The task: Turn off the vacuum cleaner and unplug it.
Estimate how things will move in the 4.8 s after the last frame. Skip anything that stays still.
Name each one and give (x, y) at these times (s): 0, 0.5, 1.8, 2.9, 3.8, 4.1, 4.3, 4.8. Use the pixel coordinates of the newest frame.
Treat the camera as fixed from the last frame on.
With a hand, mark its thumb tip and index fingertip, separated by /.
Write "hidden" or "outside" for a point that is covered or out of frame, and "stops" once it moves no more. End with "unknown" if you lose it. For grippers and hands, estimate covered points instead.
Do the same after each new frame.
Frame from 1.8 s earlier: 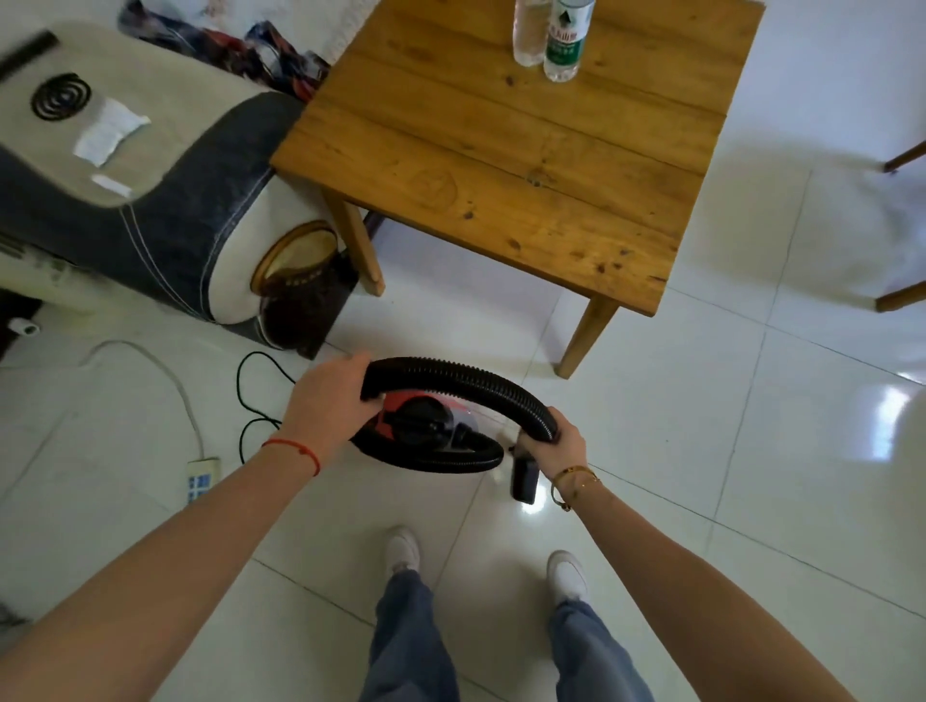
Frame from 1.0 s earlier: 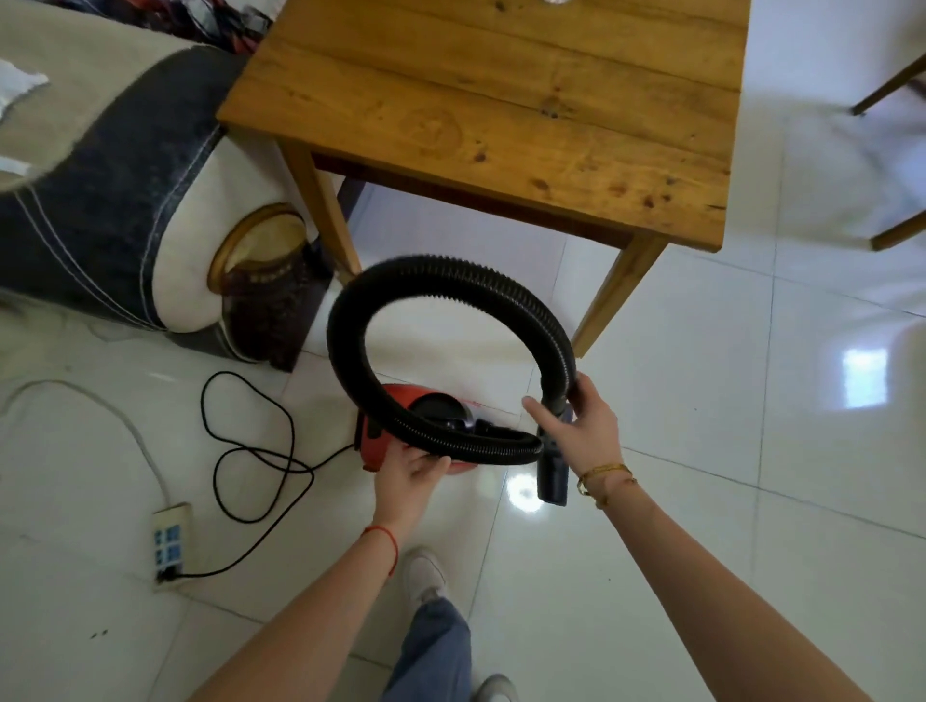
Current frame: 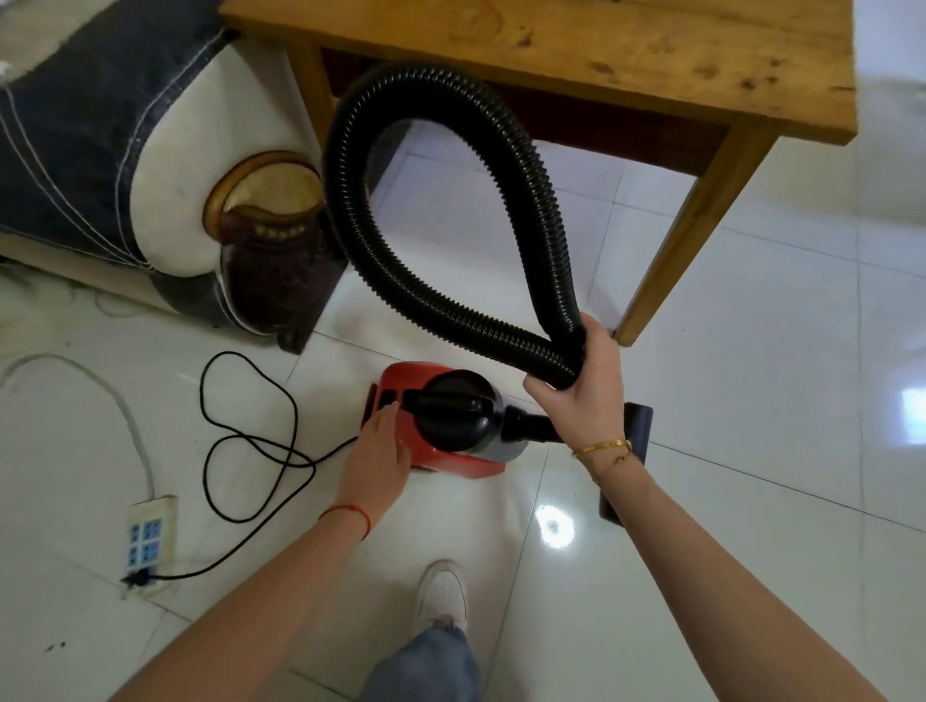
red and black vacuum cleaner: (446, 421) (446, 421) (450, 426) (323, 367) (310, 358) stops
black ribbed vacuum hose with nozzle: (427, 94) (432, 256) (379, 82) outside (43, 25) (18, 50) stops
left hand: (405, 436)/(399, 397) (391, 431)/(399, 407) (449, 406)/(449, 390) (289, 325)/(280, 308) (272, 340)/(248, 309) (177, 408)/(140, 384) (123, 483)/(82, 468) (134, 587)/(95, 582)
right hand: (528, 376)/(564, 317) (518, 332)/(552, 285) (498, 332)/(524, 282) (260, 158)/(275, 115) (207, 234)/(223, 121) (113, 320)/(76, 273) (112, 420)/(90, 395) (107, 544)/(117, 523)

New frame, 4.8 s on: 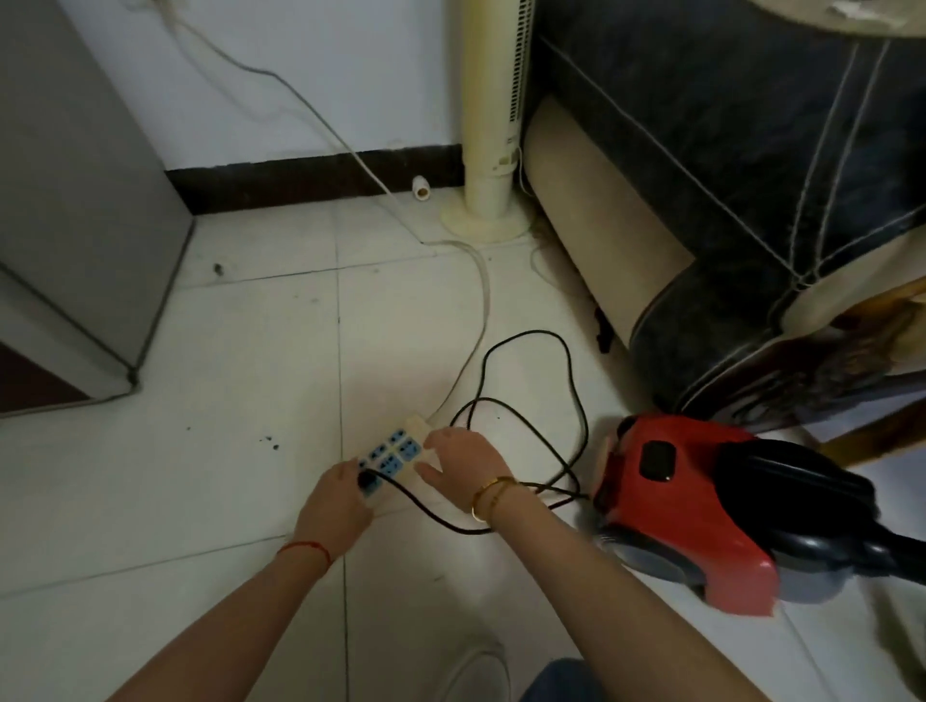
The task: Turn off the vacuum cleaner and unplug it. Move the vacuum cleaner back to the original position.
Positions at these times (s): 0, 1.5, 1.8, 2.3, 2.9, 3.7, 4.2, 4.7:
black power cord with plug: (514, 427) (494, 434) (513, 444) (516, 435) (514, 439) (510, 425) (508, 431) (526, 419)
left hand: (369, 499)/(356, 456) (376, 489)/(347, 449) (380, 480)/(361, 440) (481, 468)/(435, 461) (479, 457)/(447, 454) (484, 440)/(481, 448) (490, 445)/(466, 449) (509, 415)/(506, 415)
right hand: (417, 458)/(430, 443) (365, 391)/(377, 397) (467, 399)/(469, 417) (532, 431)/(526, 437) (561, 487)/(543, 470) (575, 494)/(561, 487) (562, 486)/(547, 475) (593, 450)/(576, 438)

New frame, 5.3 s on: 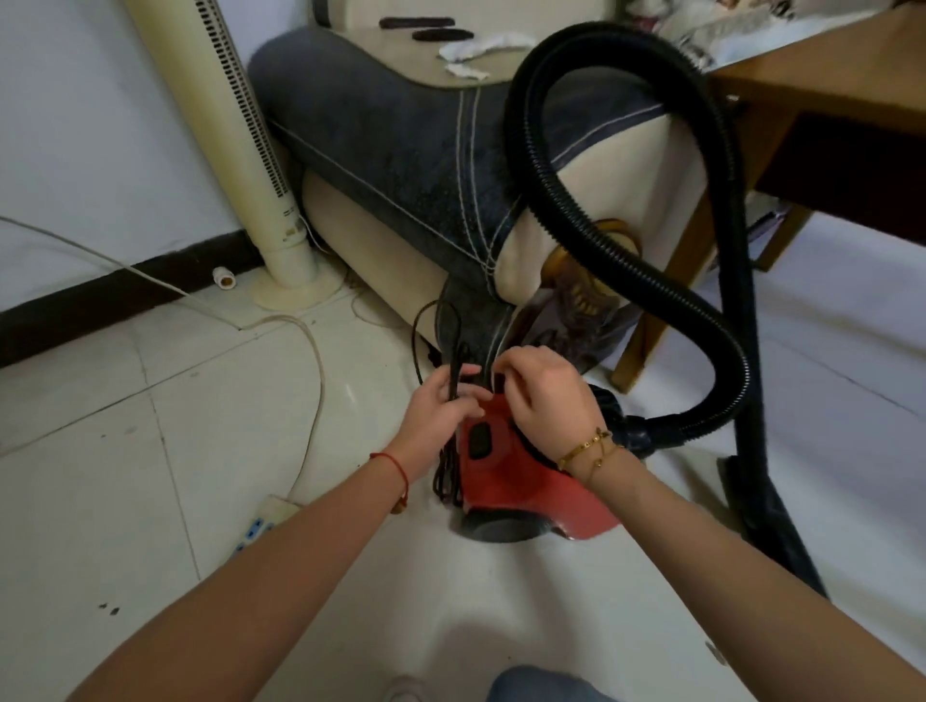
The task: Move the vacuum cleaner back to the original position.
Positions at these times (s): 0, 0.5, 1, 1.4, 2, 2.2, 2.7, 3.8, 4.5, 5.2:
red and black vacuum cleaner: (532, 475) (532, 475) (532, 475) (552, 465) (554, 463) (550, 467) (559, 417) hidden hidden hidden
black ribbed vacuum hose with nozzle: (608, 43) (608, 43) (585, 58) (574, 51) (513, 87) (502, 130) outside hidden hidden hidden
black power cord with plug: (450, 398) (488, 397) (490, 388) (494, 385) (498, 385) (493, 382) (501, 169) hidden hidden hidden
left hand: (478, 408)/(481, 375) (571, 441)/(551, 404) (578, 416)/(551, 388) (578, 408)/(563, 394) (578, 407)/(566, 392) (582, 414)/(571, 393) (643, 241)/(613, 213) unknown
right hand: (509, 372)/(498, 370) (641, 347)/(691, 299) (661, 355)/(762, 277) (687, 327)/(728, 301) (676, 325)/(681, 305) (676, 334)/(676, 309) (900, 11)/outside unknown

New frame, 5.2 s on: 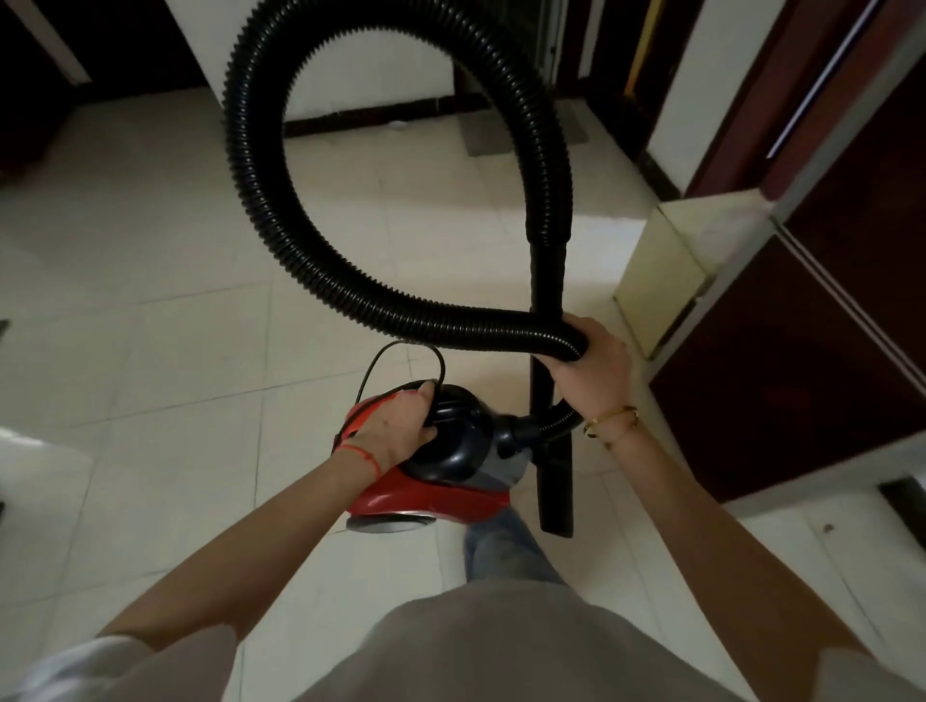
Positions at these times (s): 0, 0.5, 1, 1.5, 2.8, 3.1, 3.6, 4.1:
red and black vacuum cleaner: (431, 457) (376, 268) (326, 163) (300, 85) outside outside (290, 46) (308, 95)
black ribbed vacuum hose with nozzle: (383, 12) outside outside outside outside outside outside (289, 18)
black power cord with plug: (394, 379) (334, 226) (293, 129) (275, 56) outside outside (278, 39) (294, 89)
left hand: (430, 427)/(431, 391) (368, 251)/(366, 226) (324, 142)/(320, 130) (299, 69)/(298, 64) outside outside (291, 43)/(292, 41) (309, 93)/(309, 91)
right hand: (535, 342)/(542, 323) (428, 156)/(431, 137) (363, 65)/(366, 53) (332, 5)/outside outside outside (315, 17)/(317, 12) (327, 67)/(330, 63)

